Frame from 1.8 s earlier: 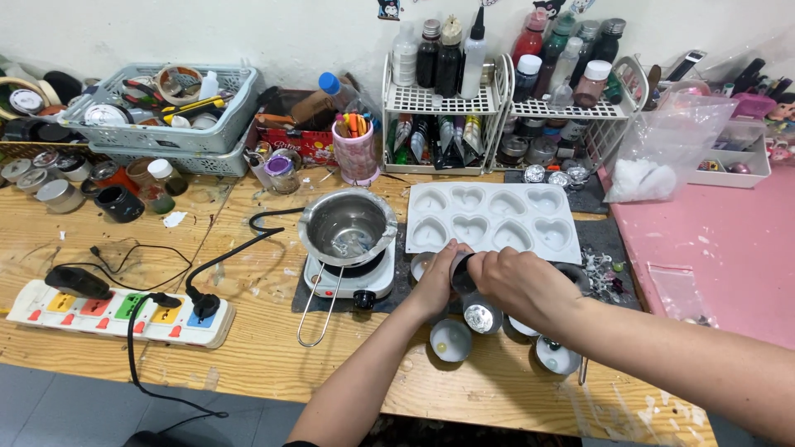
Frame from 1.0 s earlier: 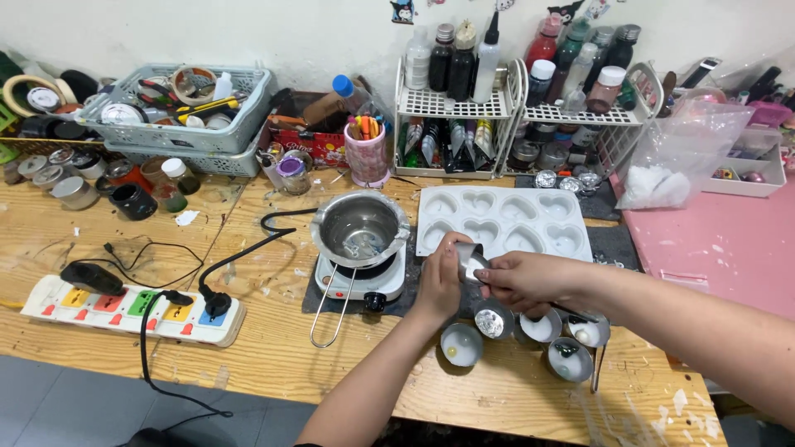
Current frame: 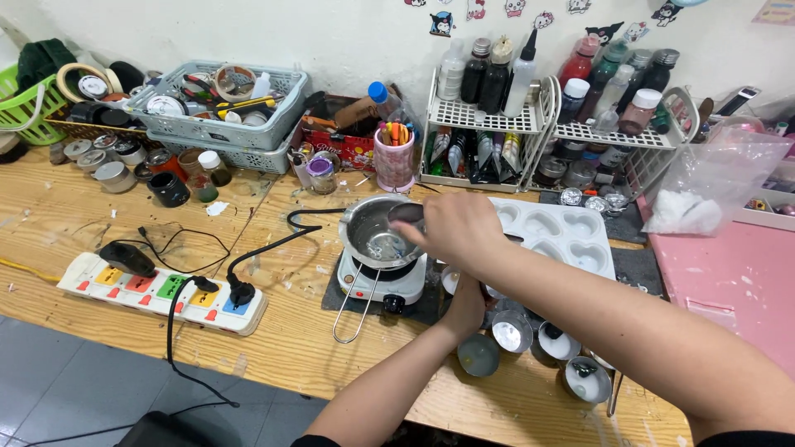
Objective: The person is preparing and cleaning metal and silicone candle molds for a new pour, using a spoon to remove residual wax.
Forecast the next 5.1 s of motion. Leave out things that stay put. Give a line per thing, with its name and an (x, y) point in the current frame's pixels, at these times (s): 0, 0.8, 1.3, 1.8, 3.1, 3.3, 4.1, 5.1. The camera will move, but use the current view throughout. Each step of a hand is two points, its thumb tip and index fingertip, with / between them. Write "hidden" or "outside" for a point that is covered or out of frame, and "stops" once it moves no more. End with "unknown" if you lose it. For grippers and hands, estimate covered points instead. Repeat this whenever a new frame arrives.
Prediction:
metal spoon: (407, 214) (431, 208) (516, 269) (492, 276) (505, 326) (506, 311) (432, 221) (480, 225)
small metal candle cup: (493, 288) (488, 276) (494, 273) (484, 276) (496, 331) (499, 309) (487, 278) (496, 283)
left hand: (476, 260)/(493, 268) (467, 251)/(502, 272) (471, 256)/(502, 243) (460, 267)/(492, 262) (512, 303)/(514, 324) (501, 285)/(510, 309) (460, 252)/(487, 270) (469, 261)/(506, 264)
right hand: (393, 230)/(443, 228) (447, 214)/(460, 205) (540, 279)/(555, 280) (527, 288)/(524, 283) (536, 338)/(537, 339) (537, 331)/(535, 329) (430, 229)/(452, 235) (505, 238)/(507, 228)

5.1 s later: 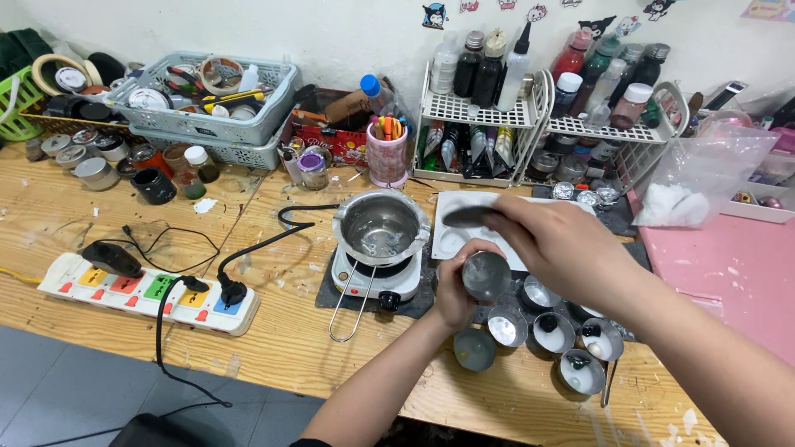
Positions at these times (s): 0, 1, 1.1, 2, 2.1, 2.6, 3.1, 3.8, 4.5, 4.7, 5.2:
metal spoon: (470, 216) (505, 284) (506, 283) (464, 234) (445, 221) (427, 198) (423, 210) (494, 241) (490, 288) (494, 289) (503, 288)
left hand: (459, 253)/(495, 255) (481, 256)/(503, 273) (483, 258)/(504, 271) (450, 258)/(471, 270) (455, 255)/(480, 240) (468, 254)/(491, 249) (469, 256)/(487, 248) (452, 246)/(488, 246) (465, 253)/(493, 272) (471, 254)/(497, 276) (476, 263)/(501, 274)
right hand: (494, 228)/(496, 218) (524, 297)/(518, 294) (515, 294)/(517, 298) (465, 234)/(480, 270) (435, 221)/(466, 249) (410, 216)/(433, 195) (415, 235)/(457, 216) (516, 254)/(514, 243) (523, 308)/(519, 298) (520, 308)/(512, 304) (496, 293)/(506, 320)

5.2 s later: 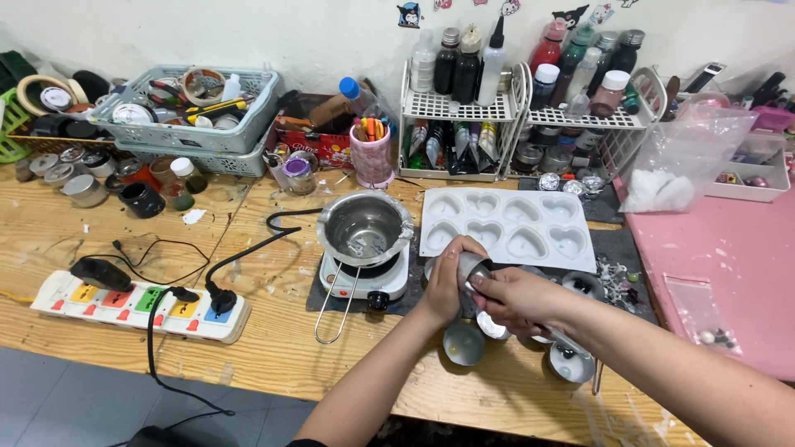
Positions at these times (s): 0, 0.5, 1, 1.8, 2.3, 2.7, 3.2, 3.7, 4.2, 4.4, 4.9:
metal spoon: (482, 273) (432, 217) (383, 203) (381, 212) (504, 237) (526, 238) (498, 257) (538, 250) (536, 252) (536, 270) (551, 280)
small metal candle cup: (470, 268) (457, 267) (461, 267) (462, 268) (476, 266) (506, 261) (503, 271) (502, 272) (497, 269) (497, 276) (497, 276)
left hand: (453, 249)/(478, 259) (431, 242)/(456, 235) (439, 244)/(458, 234) (446, 243)/(461, 233) (457, 240)/(484, 244) (488, 261)/(491, 247) (473, 250)/(473, 241) (478, 271)/(475, 262) (472, 261)/(469, 254) (471, 259)/(470, 251) (507, 292)/(509, 282)
right hand: (475, 278)/(486, 304) (429, 219)/(445, 254) (370, 228)/(418, 214) (389, 221)/(404, 201) (496, 263)/(506, 249) (514, 257)/(517, 254) (507, 271)/(508, 261) (535, 266)/(542, 260) (541, 269)/(549, 264) (529, 279)/(530, 272) (551, 304)/(560, 295)

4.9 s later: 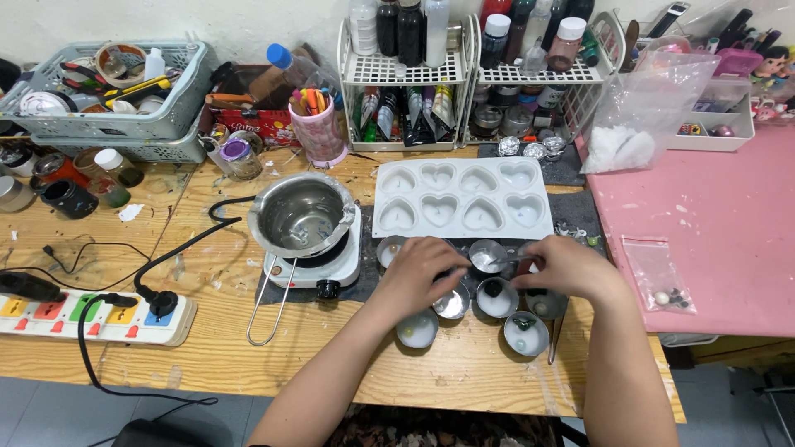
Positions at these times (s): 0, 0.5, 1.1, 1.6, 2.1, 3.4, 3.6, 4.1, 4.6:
metal spoon: (512, 258) (499, 258) (469, 264) (486, 252) (619, 205) (519, 220) (494, 239) (448, 257) (442, 269)
small metal candle cup: (496, 297) (503, 285) (461, 260) (452, 258) (442, 247) (438, 243) (437, 244) (437, 251) (437, 262)
small black ornament: (492, 288) (497, 274) (474, 264) (453, 254) (588, 220) (583, 248) stops
left hand: (463, 276)/(465, 266) (476, 290)/(475, 255) (466, 294)/(465, 237) (469, 288)/(456, 234) (466, 269)/(449, 223) (413, 232)/(436, 216) (405, 227)/(437, 218) (411, 239)/(440, 231) (415, 236)/(441, 248)
right hand: (512, 283)/(523, 272) (517, 274)/(517, 266) (466, 275)/(462, 246) (467, 268)/(466, 247) (597, 223)/(606, 217) (519, 229)/(510, 228) (504, 250)/(498, 243) (468, 274)/(475, 274) (455, 285)/(464, 286)

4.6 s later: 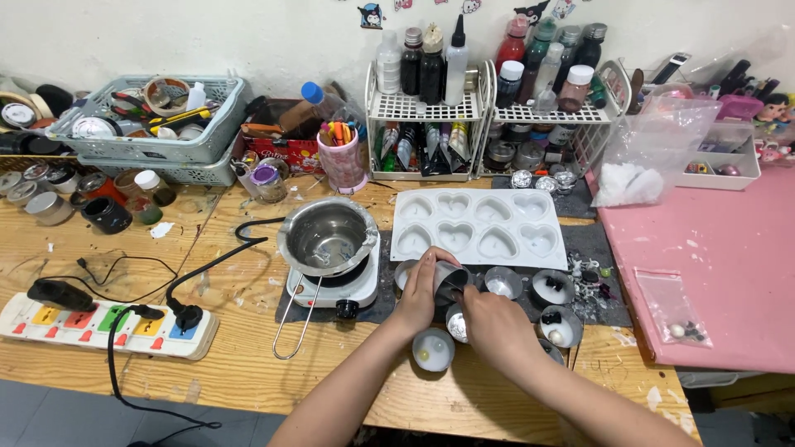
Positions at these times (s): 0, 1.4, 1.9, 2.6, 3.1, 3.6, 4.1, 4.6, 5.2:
metal spoon: (453, 287) (429, 255) (340, 215) (459, 265) (442, 277) (447, 287) (443, 283) (421, 246) (364, 209)
small metal candle cup: (448, 281) (433, 276) (437, 277) (434, 270) (438, 274) (441, 279) (444, 280) (433, 272) (433, 270)
left hand: (429, 255)/(452, 267) (407, 252)/(433, 265) (413, 250)/(434, 262) (412, 250)/(440, 249) (409, 249)/(445, 257) (422, 250)/(453, 269) (425, 251)/(451, 269) (406, 252)/(431, 253) (411, 246)/(439, 250)
right hand: (466, 302)/(474, 304) (430, 262)/(445, 291) (343, 237)/(373, 226) (480, 270)/(484, 259) (477, 281)/(483, 286) (473, 298)/(474, 301) (459, 298)/(472, 303) (422, 245)/(440, 276) (371, 213)/(391, 209)

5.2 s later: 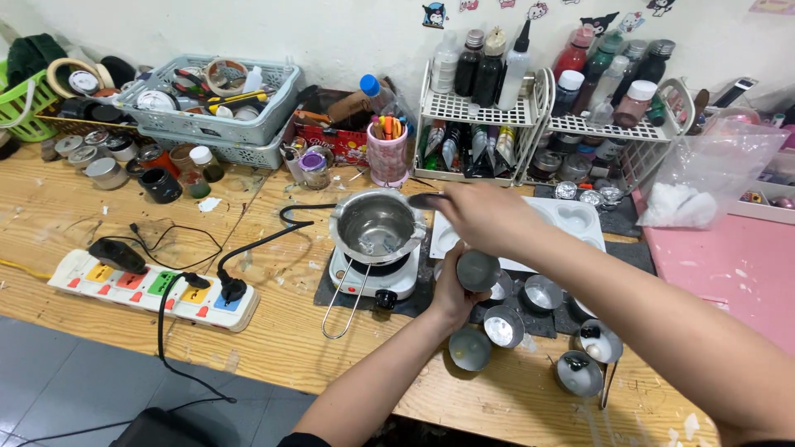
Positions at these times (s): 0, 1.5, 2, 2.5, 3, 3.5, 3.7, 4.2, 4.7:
metal spoon: (426, 201) (509, 292) (488, 268) (416, 210) (419, 207) (411, 213) (408, 215) (410, 205) (465, 231)
small metal candle cup: (477, 271) (502, 284) (485, 279) (487, 274) (493, 279) (498, 282) (499, 283) (498, 278) (493, 272)
left hand: (459, 244)/(485, 252) (485, 258)/(508, 277) (451, 246)/(485, 255) (462, 247)/(486, 258) (473, 246)/(495, 266) (480, 253)/(498, 259) (480, 254)/(497, 267) (480, 252)/(496, 269) (472, 248)/(504, 260)
right hand: (434, 205)/(451, 204) (521, 309)/(525, 309) (490, 275)/(503, 303) (409, 226)/(438, 215) (407, 216)/(449, 214) (399, 227)/(454, 219) (394, 231)/(449, 218) (408, 236)/(442, 202) (484, 242)/(485, 216)

